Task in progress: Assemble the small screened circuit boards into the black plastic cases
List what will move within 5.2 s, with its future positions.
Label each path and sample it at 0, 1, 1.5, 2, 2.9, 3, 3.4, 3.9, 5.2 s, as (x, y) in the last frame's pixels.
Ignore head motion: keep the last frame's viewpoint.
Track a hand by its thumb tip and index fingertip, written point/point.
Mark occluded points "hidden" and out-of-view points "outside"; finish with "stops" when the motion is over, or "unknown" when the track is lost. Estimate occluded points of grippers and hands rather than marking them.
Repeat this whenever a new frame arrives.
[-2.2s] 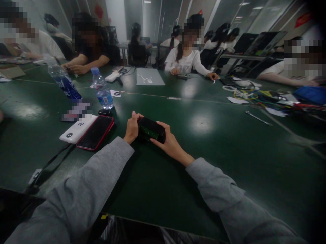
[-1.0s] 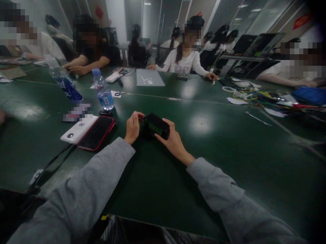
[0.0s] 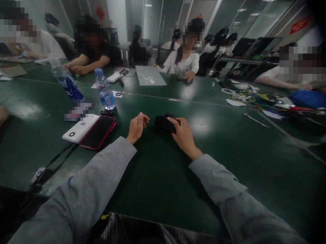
black plastic case: (165, 123) (159, 128) (158, 126) (162, 125) (162, 125) (162, 125) (160, 124) (160, 124) (144, 111)
black plastic case: (171, 117) (171, 117) (171, 117) (179, 120) (174, 121) (174, 121) (173, 121) (186, 118) (183, 118)
left hand: (142, 113)/(148, 120) (144, 113)/(149, 121) (145, 114)/(149, 122) (148, 116)/(151, 124) (150, 118)/(152, 126) (150, 118)/(152, 126) (151, 119)/(153, 124) (160, 132)/(158, 118) (142, 120)/(139, 108)
right hand: (174, 129)/(170, 117) (164, 136)/(157, 125) (161, 137)/(156, 126) (175, 122)/(180, 117) (173, 126)/(174, 118) (173, 126)/(176, 117) (171, 128)/(173, 117) (185, 122)/(189, 114) (184, 121)/(186, 117)

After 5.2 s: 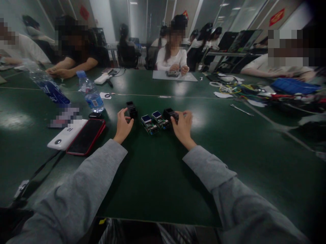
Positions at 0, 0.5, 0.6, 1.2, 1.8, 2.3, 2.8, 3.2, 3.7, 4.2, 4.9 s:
black plastic case: (171, 115) (161, 109) stops
left hand: (133, 120)/(128, 109) (131, 120)/(132, 111) (131, 119)/(132, 112) (143, 124)/(148, 120) stops
right hand: (173, 117)/(175, 113) (173, 117)/(172, 111) (172, 117)/(171, 111) (162, 124)/(160, 118) stops

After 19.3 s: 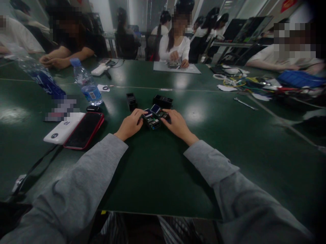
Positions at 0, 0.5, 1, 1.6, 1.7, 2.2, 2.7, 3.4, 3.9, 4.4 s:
small circuit board with screen: (159, 113) (160, 112) (160, 112) (160, 112) (160, 112) (162, 112) (161, 113) (248, 145) (289, 157) outside
right hand: (162, 119)/(162, 111) (163, 118)/(162, 110) (163, 118)/(163, 110) (163, 118)/(163, 110) (162, 119)/(163, 111) (163, 119)/(165, 110) (161, 121)/(162, 112) (249, 150)/(251, 140) unknown

